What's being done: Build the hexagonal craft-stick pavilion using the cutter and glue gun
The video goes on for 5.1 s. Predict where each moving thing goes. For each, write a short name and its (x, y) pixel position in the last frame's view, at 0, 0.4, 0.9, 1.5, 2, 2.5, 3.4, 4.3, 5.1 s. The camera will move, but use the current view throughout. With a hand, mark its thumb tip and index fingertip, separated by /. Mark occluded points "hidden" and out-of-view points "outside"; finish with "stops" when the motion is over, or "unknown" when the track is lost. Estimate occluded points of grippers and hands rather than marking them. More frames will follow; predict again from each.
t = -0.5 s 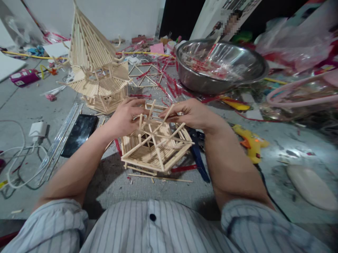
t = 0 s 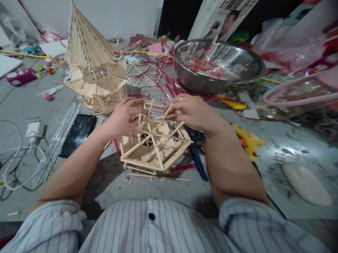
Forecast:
right hand: (163, 119)/(163, 120) (160, 121)/(166, 120) (159, 123)/(165, 121) (160, 122)/(162, 122) (161, 116)/(162, 120) (157, 124)/(160, 121) (152, 122)/(161, 122) stops

